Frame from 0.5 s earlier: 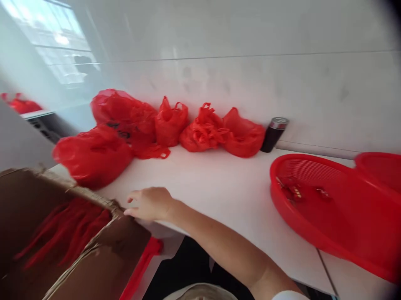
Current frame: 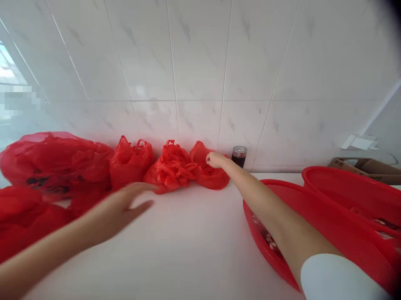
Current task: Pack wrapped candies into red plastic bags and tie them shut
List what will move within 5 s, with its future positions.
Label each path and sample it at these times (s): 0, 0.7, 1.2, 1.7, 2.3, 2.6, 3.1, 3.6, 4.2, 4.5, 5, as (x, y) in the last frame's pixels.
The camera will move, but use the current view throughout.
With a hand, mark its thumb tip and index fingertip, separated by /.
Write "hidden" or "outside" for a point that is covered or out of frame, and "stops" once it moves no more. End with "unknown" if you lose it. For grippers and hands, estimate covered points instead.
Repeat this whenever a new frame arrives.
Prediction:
red plastic bag with handles: hidden (212, 134) (199, 198) outside outside outside (173, 291) (199, 288) (215, 292) (224, 277) (228, 281)
handful of red wrapped candies: (268, 216) (268, 216) (268, 216) (268, 216) (268, 216) (268, 216) (268, 216) (268, 216) (268, 216) (263, 209) (257, 199)
left hand: (172, 196)/(175, 187) (212, 173)/(214, 171) (189, 204)/(187, 196) (190, 283)/(184, 264) (168, 274)/(172, 266) (144, 286)/(146, 279) (131, 284)/(123, 269) (187, 269)/(187, 252) (188, 264)/(188, 253) (199, 261)/(194, 244) (196, 255)/(194, 244)
right hand: (204, 162)/(205, 161) (223, 120)/(218, 125) (229, 210)/(232, 228) (250, 236)/(238, 249) outside/(205, 283) outside/(192, 292) (230, 266)/(211, 241) outside/(188, 298) (263, 211)/(252, 198) (269, 220)/(264, 205) (262, 214)/(258, 205)

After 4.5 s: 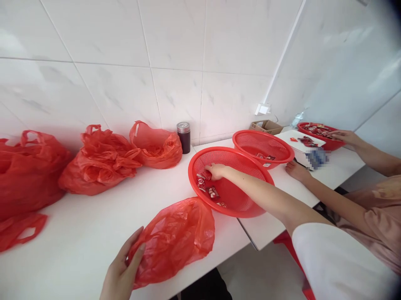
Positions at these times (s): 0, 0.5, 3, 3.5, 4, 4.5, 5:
red plastic bag with handles: (174, 240) (177, 241) hidden hidden (130, 274) (105, 282) (81, 262)
handful of red wrapped candies: (206, 175) (191, 170) (157, 242) (157, 242) (157, 242) hidden hidden
few red wrapped candies: (221, 204) (221, 204) (221, 204) (195, 188) (133, 283) hidden hidden
right hand: (209, 182)/(206, 171) (194, 181)/(191, 174) (223, 193)/(223, 189) (190, 200)/(187, 196) (196, 240)/(180, 227) (154, 185)/(155, 184) (72, 198)/(51, 206)

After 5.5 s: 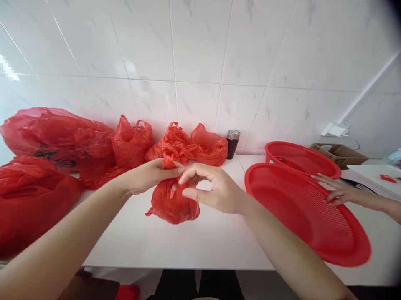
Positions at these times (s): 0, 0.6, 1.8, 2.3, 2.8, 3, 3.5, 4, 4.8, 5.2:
red plastic bag with handles: (174, 200) (183, 214) (182, 205) (169, 206) (175, 207) (174, 208) (172, 216) (174, 212) (168, 211) (127, 173)
red plastic colander with label: (302, 161) (302, 161) (302, 161) (302, 161) (302, 161) (302, 161) (302, 161) (302, 161) (302, 161) (266, 156)
left hand: (186, 170)/(188, 180) (175, 182)/(185, 184) (180, 190)/(180, 193) (160, 201)/(164, 200) (166, 201)/(173, 195) (165, 203)/(170, 200) (170, 204)/(173, 193) (168, 193)/(176, 192) (162, 194)/(168, 193) (140, 164)/(141, 160)
right hand: (188, 178)/(185, 175) (193, 177)/(191, 185) (188, 193)/(186, 195) (184, 195)/(179, 197) (182, 192)/(181, 194) (186, 189)/(183, 195) (177, 200)/(176, 200) (181, 186)/(179, 191) (216, 170)/(214, 162) (236, 158)/(234, 154)

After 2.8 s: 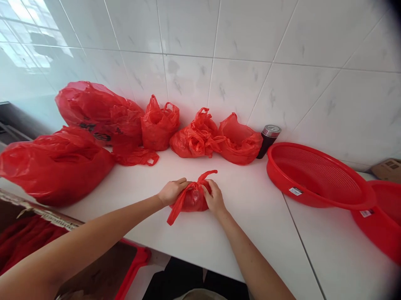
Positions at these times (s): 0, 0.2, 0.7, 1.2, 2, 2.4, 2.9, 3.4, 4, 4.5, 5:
red plastic bag with handles: (192, 197) (191, 198) (188, 206) (191, 203) (184, 199) (151, 155) stops
red plastic bag with handles: hidden hidden hidden hidden hidden hidden hidden hidden (251, 129) (253, 190) (233, 188)
left hand: (186, 191)/(193, 187) (185, 193)/(189, 191) (191, 196)/(194, 185) (191, 186)/(198, 185) (183, 184)/(189, 184) (165, 148)/(165, 144) (233, 165)/(238, 157) (239, 155)/(241, 153) (239, 157)/(244, 154) (234, 176)/(236, 181) (218, 181)/(219, 182)
right hand: (204, 187)/(202, 188) (209, 184)/(204, 190) (198, 194)/(196, 193) (203, 180)/(200, 184) (248, 171)/(246, 161) (274, 161)/(273, 156) (234, 136)/(235, 136) (249, 139)/(242, 137) (268, 114)/(260, 120) (280, 181)/(278, 168) (285, 213)/(277, 210)

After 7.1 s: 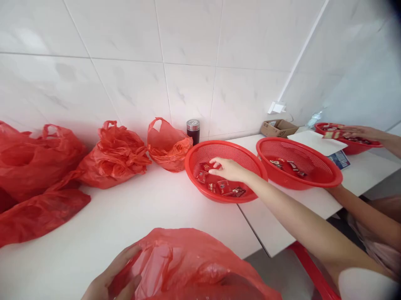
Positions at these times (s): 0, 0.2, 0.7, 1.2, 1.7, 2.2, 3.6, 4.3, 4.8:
red plastic bag with handles: hidden hidden (180, 237) (176, 243) (186, 231) (182, 235) (164, 237) outside (128, 285)
handful of red wrapped candies: (204, 173) (203, 174) (201, 158) (182, 228) (179, 224) (179, 224) (179, 224) hidden hidden
handful of red wrapped candies: (219, 187) (219, 187) (219, 187) (219, 187) (217, 188) (177, 223) (160, 233) hidden hidden
right hand: (208, 173)/(207, 164) (206, 183)/(200, 166) (196, 166)/(198, 163) (187, 242)/(172, 221) (217, 198)/(211, 191) (181, 248)/(163, 219) (226, 233)/(228, 214) (191, 190)/(210, 193) (56, 229)/(86, 221)

